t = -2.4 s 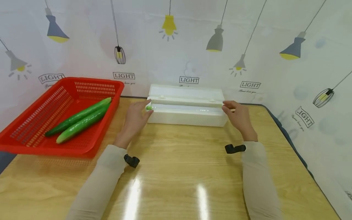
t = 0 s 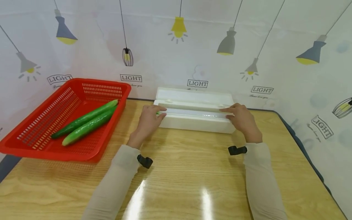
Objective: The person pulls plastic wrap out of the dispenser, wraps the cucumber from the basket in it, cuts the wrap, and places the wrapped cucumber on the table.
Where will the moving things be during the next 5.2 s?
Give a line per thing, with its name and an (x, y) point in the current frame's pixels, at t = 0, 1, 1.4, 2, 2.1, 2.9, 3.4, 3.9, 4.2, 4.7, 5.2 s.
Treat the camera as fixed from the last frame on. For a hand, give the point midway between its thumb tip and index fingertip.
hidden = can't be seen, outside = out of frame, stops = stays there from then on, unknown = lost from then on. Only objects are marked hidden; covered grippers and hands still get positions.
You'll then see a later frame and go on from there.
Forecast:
clear plastic wrap: (195, 113) (196, 113) (196, 111) (195, 110) (195, 110) (196, 110) (196, 109) (196, 109) (197, 106) (198, 102) (199, 100)
left hand: (167, 112) (168, 111) (166, 107) (163, 106) (163, 105) (168, 106) (168, 103) (169, 99) (168, 96) (168, 90) (168, 84)
right hand: (222, 113) (225, 109) (226, 107) (226, 107) (226, 107) (226, 108) (224, 107) (225, 104) (228, 101) (232, 96) (238, 90)

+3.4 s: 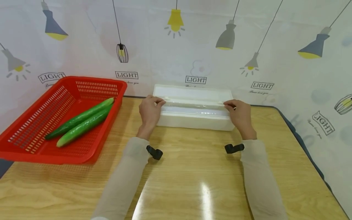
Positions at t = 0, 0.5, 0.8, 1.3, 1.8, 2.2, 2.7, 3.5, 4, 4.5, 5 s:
clear plastic wrap: (194, 107) (195, 107) (195, 104) (196, 100) (198, 98) (199, 95) (200, 92) (202, 88) (203, 86) (203, 103) (201, 124)
left hand: (165, 101) (166, 97) (166, 94) (165, 88) (165, 81) (165, 75) (164, 68) (162, 56) (162, 52) (159, 89) (157, 129)
right hand: (223, 105) (224, 101) (227, 99) (232, 93) (237, 87) (242, 81) (247, 75) (260, 62) (268, 60) (271, 98) (270, 131)

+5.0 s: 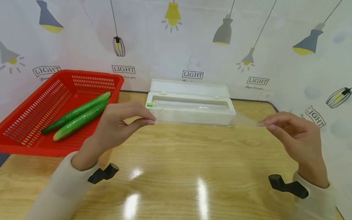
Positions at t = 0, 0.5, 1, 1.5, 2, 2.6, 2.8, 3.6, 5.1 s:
clear plastic wrap: (198, 117) (196, 132) (193, 142) (192, 145) (191, 145) (192, 144) stops
left hand: (155, 122) (157, 152) (157, 167) (156, 172) (157, 173) (158, 175) (158, 173) (154, 172) (145, 154)
right hand: (264, 124) (249, 146) (237, 167) (231, 172) (229, 172) (226, 168) (223, 170) (224, 174) (224, 174)

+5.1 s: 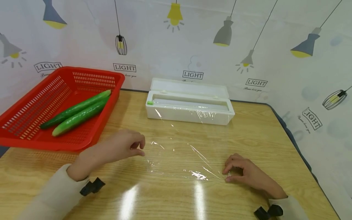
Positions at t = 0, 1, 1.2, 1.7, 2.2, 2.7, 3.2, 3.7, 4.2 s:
left hand: (145, 151) (110, 88) (105, 83) (99, 84) (101, 98) (101, 106) (100, 110) (99, 110) (104, 110)

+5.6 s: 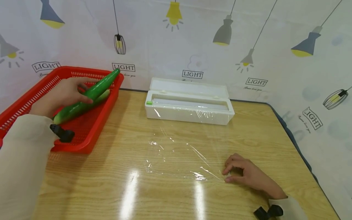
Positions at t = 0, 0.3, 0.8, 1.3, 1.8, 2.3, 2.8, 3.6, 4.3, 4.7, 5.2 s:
green cucumber: (89, 98) (91, 91) (103, 84) (119, 85) (137, 92) (148, 99) (162, 108) (180, 124) (191, 143) (193, 149) (192, 154)
left hand: (102, 92) (103, 87) (113, 81) (129, 83) (144, 92) (155, 99) (167, 108) (184, 125) (192, 144) (195, 149) (194, 152)

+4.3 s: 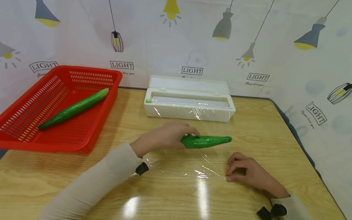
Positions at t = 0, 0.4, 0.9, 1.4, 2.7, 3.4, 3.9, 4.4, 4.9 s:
green cucumber: (190, 142) (193, 147) (192, 152) (191, 155) stops
left hand: (192, 142) (195, 147) (194, 151) (194, 154) (154, 156) (152, 165) (151, 162) (153, 164) (154, 159)

